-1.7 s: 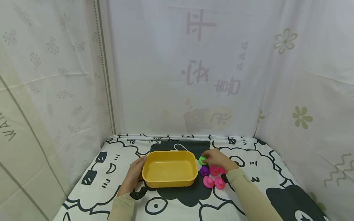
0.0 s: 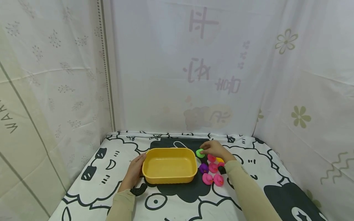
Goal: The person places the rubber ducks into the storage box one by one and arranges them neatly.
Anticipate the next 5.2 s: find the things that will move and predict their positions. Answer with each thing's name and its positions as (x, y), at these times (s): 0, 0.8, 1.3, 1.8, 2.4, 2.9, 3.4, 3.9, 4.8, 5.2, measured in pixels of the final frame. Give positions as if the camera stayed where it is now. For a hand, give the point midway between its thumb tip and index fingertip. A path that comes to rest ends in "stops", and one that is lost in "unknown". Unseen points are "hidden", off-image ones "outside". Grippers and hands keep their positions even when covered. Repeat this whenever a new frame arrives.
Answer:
green rubber duck: (200, 153) (195, 147) (187, 147) (179, 149) (164, 154) (159, 160) (159, 161) stops
right hand: (196, 151) (191, 146) (183, 145) (174, 147) (159, 152) (153, 158) (153, 159) (152, 160) (152, 159) (156, 156)

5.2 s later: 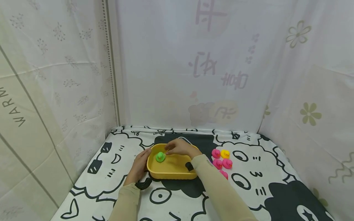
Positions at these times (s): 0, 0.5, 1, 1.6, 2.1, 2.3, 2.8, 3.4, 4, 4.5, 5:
right hand: (160, 152) (170, 148) (186, 145) (209, 146) (214, 149) (214, 151) (213, 153) (213, 153) (213, 153) (213, 153) (210, 149)

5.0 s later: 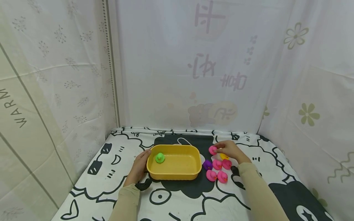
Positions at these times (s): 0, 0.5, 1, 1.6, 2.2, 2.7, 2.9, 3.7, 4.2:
pink rubber duck: (213, 150) (208, 145) (198, 143) (184, 146) (175, 151) (171, 156) stops
right hand: (210, 150) (205, 144) (195, 142) (181, 145) (171, 149) (166, 154) (166, 155) stops

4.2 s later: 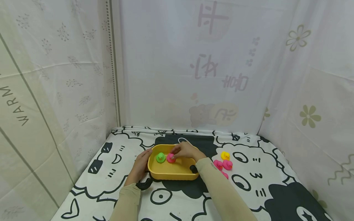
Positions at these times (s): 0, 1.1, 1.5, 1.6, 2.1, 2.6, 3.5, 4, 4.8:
right hand: (166, 157) (170, 152) (177, 150) (181, 150) (201, 148) (219, 149) (223, 155) (223, 155) (221, 152)

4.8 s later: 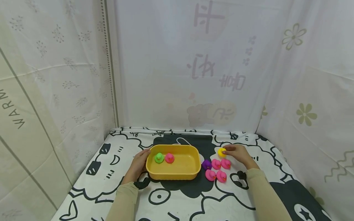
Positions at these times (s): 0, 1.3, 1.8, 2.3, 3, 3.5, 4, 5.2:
yellow rubber duck: (222, 152) (205, 147) (199, 147) (192, 144) (180, 154) (180, 158) stops
right hand: (219, 151) (202, 145) (194, 145) (188, 142) (175, 151) (174, 157) (174, 157) (176, 151)

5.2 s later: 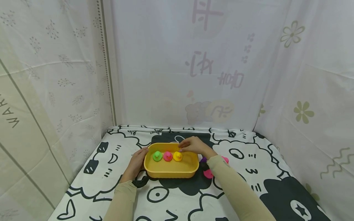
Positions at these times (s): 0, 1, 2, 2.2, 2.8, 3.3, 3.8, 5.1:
right hand: (174, 150) (189, 147) (205, 149) (209, 150) (220, 154) (222, 158) stops

